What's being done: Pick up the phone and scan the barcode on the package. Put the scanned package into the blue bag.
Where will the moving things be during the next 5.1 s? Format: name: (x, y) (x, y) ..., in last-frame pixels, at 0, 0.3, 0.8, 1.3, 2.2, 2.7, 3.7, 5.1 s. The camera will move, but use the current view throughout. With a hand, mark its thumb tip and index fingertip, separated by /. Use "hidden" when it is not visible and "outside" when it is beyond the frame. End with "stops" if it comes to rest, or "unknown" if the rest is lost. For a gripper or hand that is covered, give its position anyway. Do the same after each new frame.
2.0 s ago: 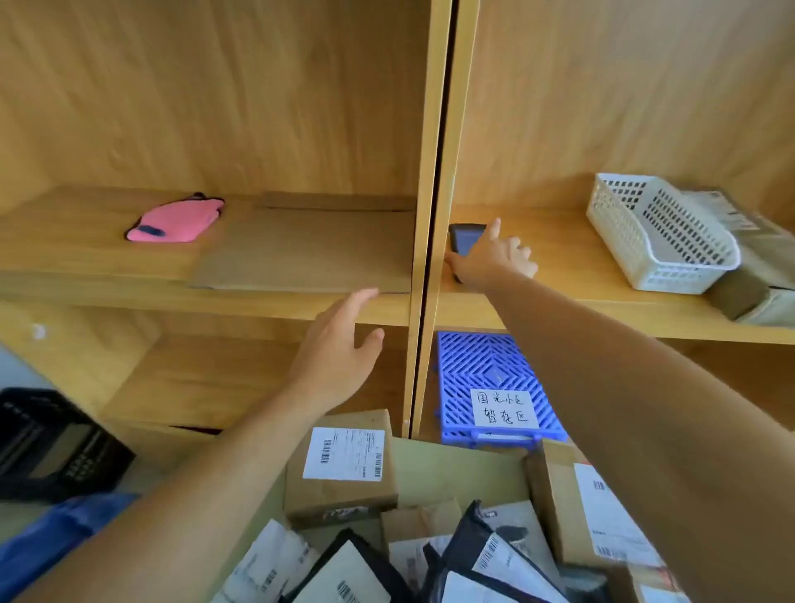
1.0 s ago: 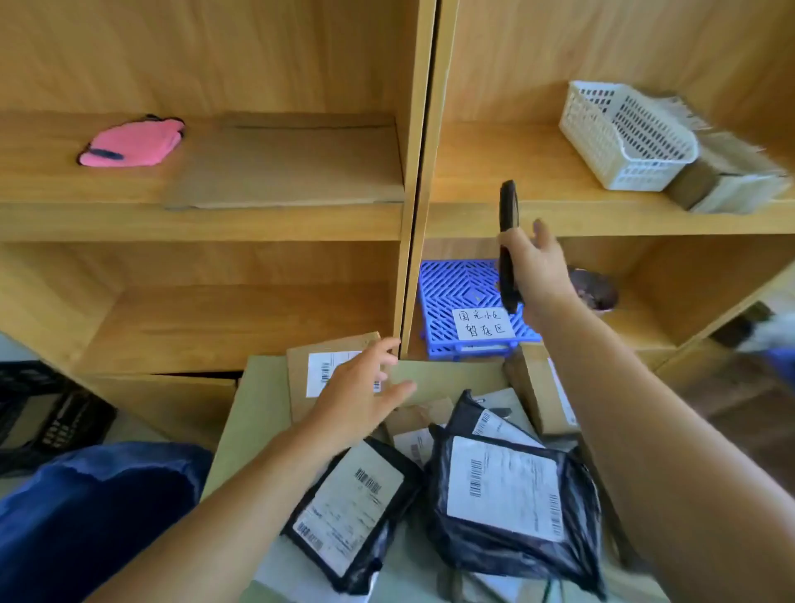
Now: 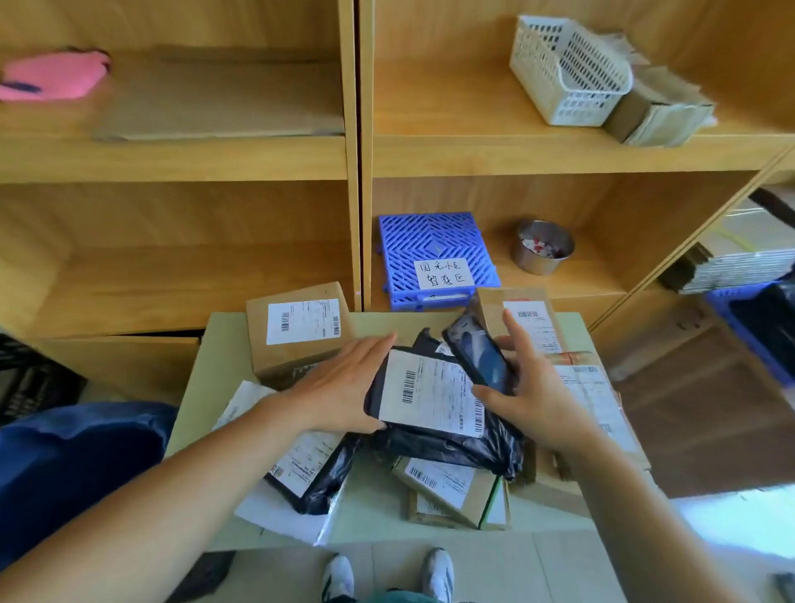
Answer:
black handheld scanner phone: (478, 353) (462, 372) (424, 366) (400, 373) (358, 372) (127, 436) (55, 508) (59, 506)
squarish black plastic parcel: (435, 400) (379, 350) (337, 350) (316, 352) (273, 348) (66, 420) (101, 535) (175, 461)
left hand: (389, 428)/(397, 329) (341, 377)/(361, 273) (300, 375)/(321, 263) (272, 383)/(290, 267) (220, 389)/(224, 269) outside outside (36, 513)/(40, 469)
right hand: (468, 391)/(497, 307) (468, 410)/(459, 310) (431, 405)/(420, 304) (396, 401)/(399, 336) (351, 412)/(354, 323) (119, 485)/(119, 392) (46, 550)/(57, 472) (30, 540)/(77, 476)

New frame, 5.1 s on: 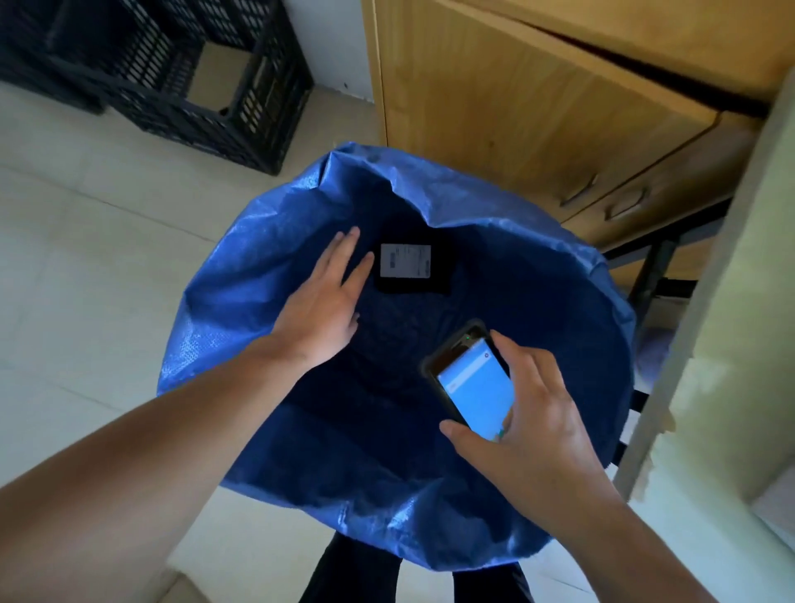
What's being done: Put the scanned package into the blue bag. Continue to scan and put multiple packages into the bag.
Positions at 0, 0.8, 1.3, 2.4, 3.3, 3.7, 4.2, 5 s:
black handheld scanner phone: (473, 383) hidden hidden hidden hidden (585, 475) (508, 382) outside
small black plastic parcel: outside outside outside outside (607, 307) (406, 368) (417, 255) (418, 268)

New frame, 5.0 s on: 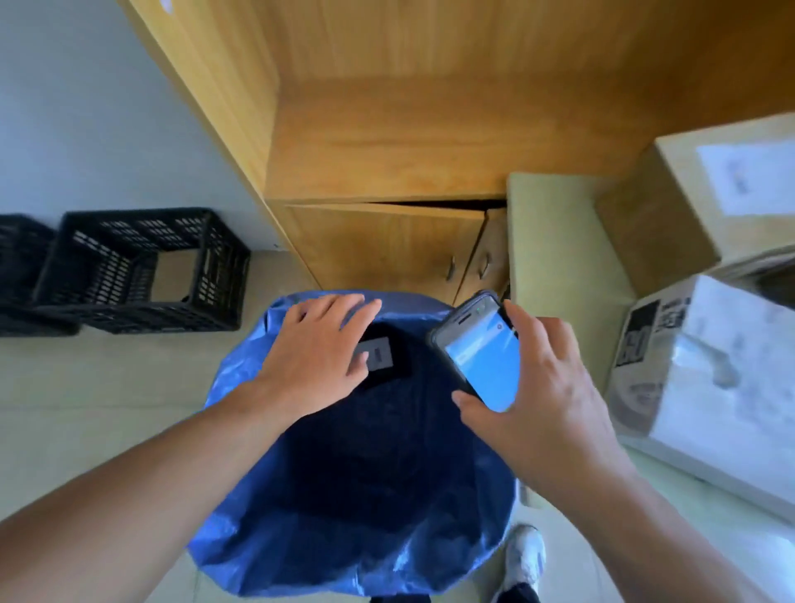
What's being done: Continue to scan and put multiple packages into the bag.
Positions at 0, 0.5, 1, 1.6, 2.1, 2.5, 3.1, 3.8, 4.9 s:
black handheld scanner phone: (481, 353) outside outside outside outside outside (660, 471) (439, 459) outside
long black plastic parcel: outside outside outside outside outside (782, 195) (367, 272) (372, 386) (378, 367)
left hand: (361, 356)/(368, 304) (550, 325)/(573, 189) outside outside outside outside (200, 272)/(199, 272) (318, 429)/(322, 428) (497, 479)/(448, 323)
right hand: (453, 399)/(504, 303) outside outside outside outside outside (638, 556)/(707, 386) (417, 495)/(456, 419) outside

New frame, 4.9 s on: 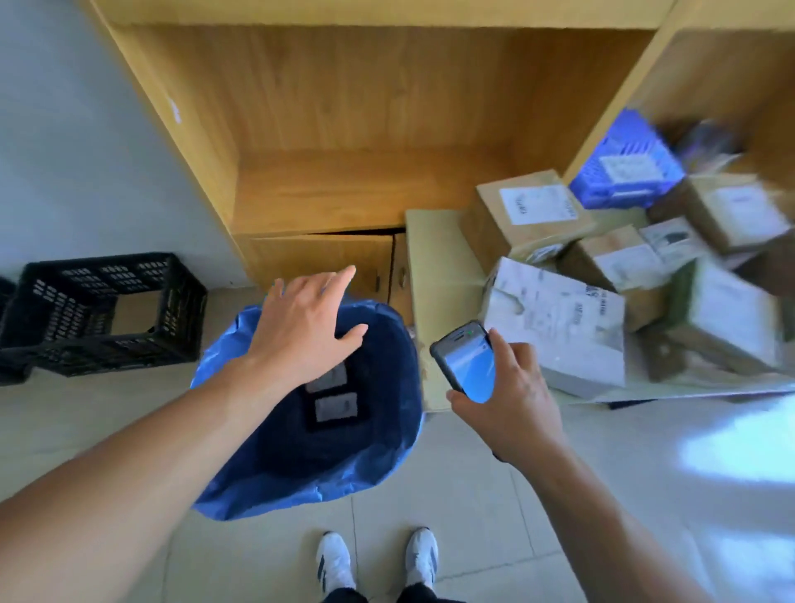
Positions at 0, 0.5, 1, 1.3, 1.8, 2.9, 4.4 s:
black handheld scanner phone: (468, 362) (623, 384) (656, 375) (649, 367) (635, 369) (410, 380) (493, 340)
flat white box: (555, 323) (550, 320) (533, 322) (530, 322) (517, 314) (333, 337) (381, 436)
left hand: (364, 321)/(345, 269) (518, 345)/(514, 290) (495, 364)/(513, 304) (495, 361)/(512, 310) (447, 341)/(485, 303) (260, 385)/(275, 354) (359, 360)/(350, 302)
right hand: (451, 389)/(489, 327) (606, 404)/(647, 357) (647, 395)/(672, 349) (641, 390)/(665, 341) (637, 399)/(649, 344) (409, 413)/(419, 347) (489, 375)/(508, 299)

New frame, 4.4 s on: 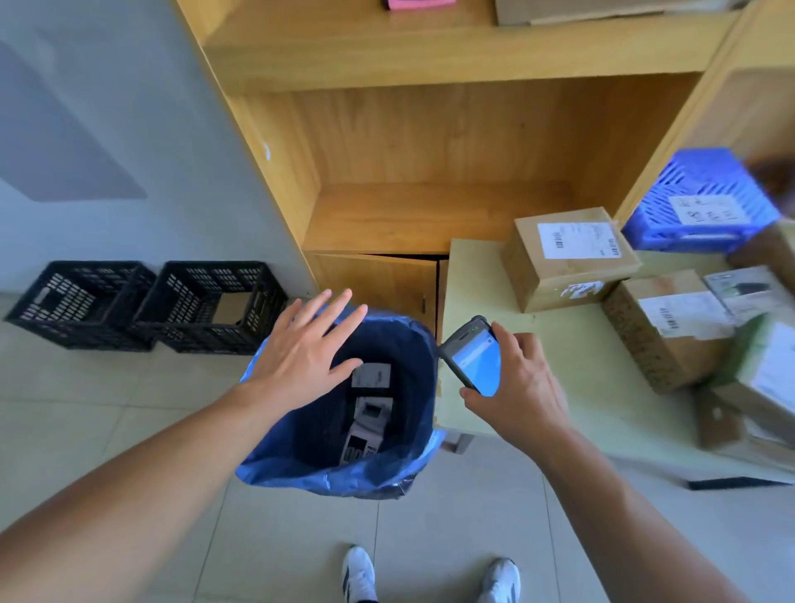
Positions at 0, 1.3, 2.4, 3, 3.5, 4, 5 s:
black handheld scanner phone: (473, 357) (479, 357) outside outside outside outside (395, 389)
cardboard box with green edges: (760, 370) (760, 370) (760, 370) (785, 382) (789, 349) (726, 338) (336, 358)
left hand: (356, 358)/(357, 308) (374, 350)/(380, 302) (759, 415)/outside (702, 384)/(774, 389) (712, 344)/(774, 350) (651, 345)/(707, 356) (300, 389)/(319, 377)
right hand: (464, 389)/(494, 322) (469, 386)/(505, 324) outside outside outside outside (381, 411)/(419, 361)

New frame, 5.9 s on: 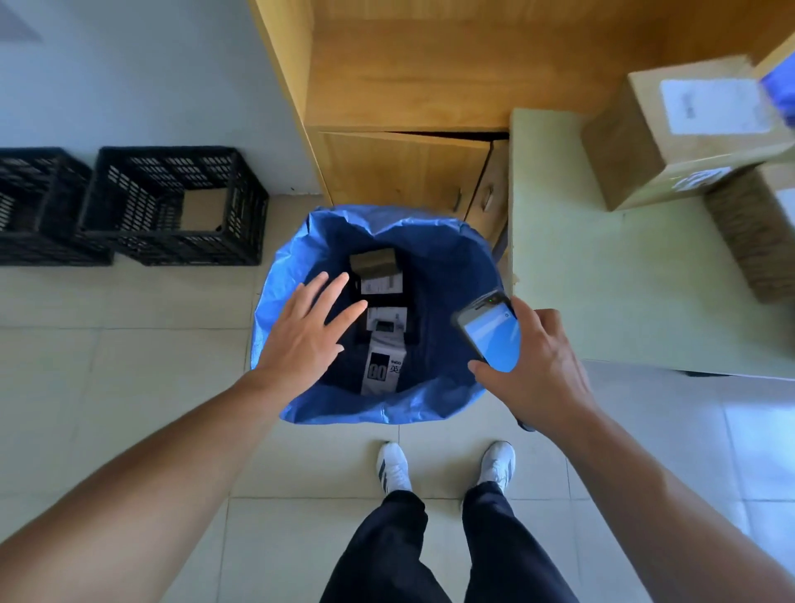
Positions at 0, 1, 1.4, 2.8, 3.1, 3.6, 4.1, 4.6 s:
black handheld scanner phone: (491, 332) outside outside outside outside outside outside outside
left hand: (331, 351)/(354, 300) outside outside outside outside outside outside outside
right hand: (474, 360)/(513, 298) outside outside outside outside outside outside outside

